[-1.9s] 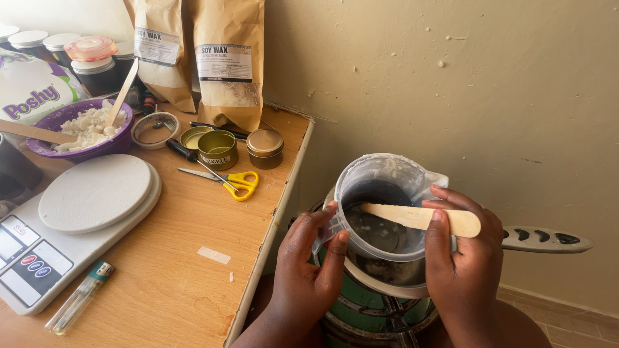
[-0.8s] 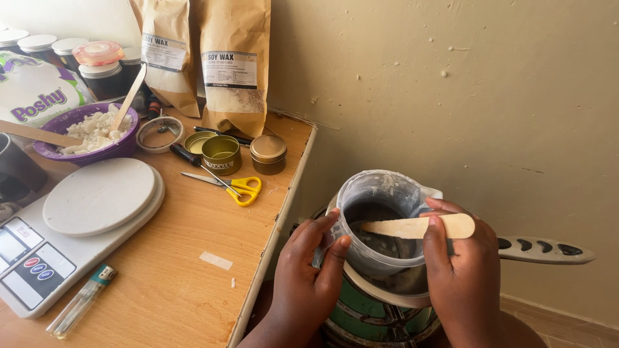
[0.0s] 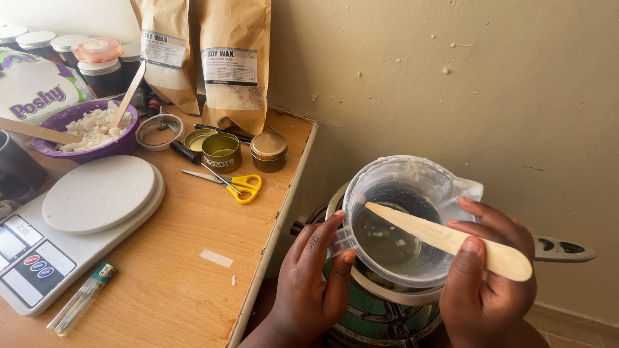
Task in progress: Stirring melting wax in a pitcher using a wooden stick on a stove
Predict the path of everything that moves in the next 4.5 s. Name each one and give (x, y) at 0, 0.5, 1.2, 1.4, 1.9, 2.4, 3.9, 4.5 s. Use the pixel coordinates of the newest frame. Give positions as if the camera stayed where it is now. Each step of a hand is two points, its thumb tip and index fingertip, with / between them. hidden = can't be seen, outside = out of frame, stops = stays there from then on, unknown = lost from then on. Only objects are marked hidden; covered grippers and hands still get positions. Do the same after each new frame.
clear plastic pitcher: (403, 221) (411, 225) (401, 220) (395, 218) (402, 224) (406, 236) stops
wooden stirring stick: (449, 240) (457, 250) (442, 241) (434, 241) (434, 230) (435, 232) (422, 239) (442, 229)
left hand: (347, 254)/(340, 216) (354, 267)/(343, 225) (345, 256)/(338, 222) (343, 254)/(333, 208) (363, 254)/(343, 208) (362, 257)/(349, 213) (360, 253)/(352, 223) (361, 254)/(353, 224)
right hand: (476, 241)/(454, 228) (491, 255)/(461, 238) (466, 243)/(445, 231) (457, 239)/(437, 229) (461, 220)/(441, 219) (455, 231)/(448, 211) (436, 232)/(431, 224) (443, 230)/(439, 219)

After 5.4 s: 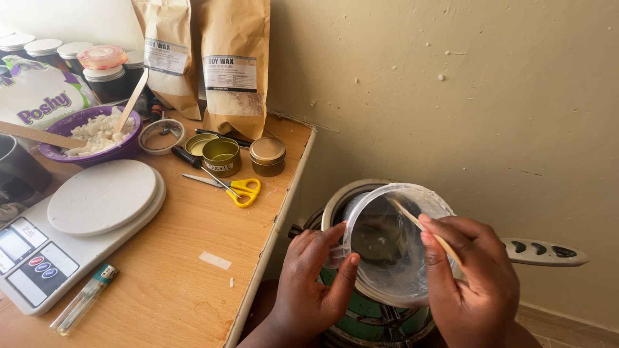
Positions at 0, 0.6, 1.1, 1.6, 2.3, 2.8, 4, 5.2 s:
wooden stirring stick: (426, 230) (410, 237) (413, 241) (406, 246) (432, 238) (429, 245) (404, 246) (440, 232)
right hand: (428, 234)/(424, 222) (421, 240)/(418, 226) (429, 237)/(428, 223) (423, 242)/(419, 228) (439, 235)/(435, 224) (429, 244)/(421, 225) (418, 245)/(415, 225) (445, 237)/(447, 222)

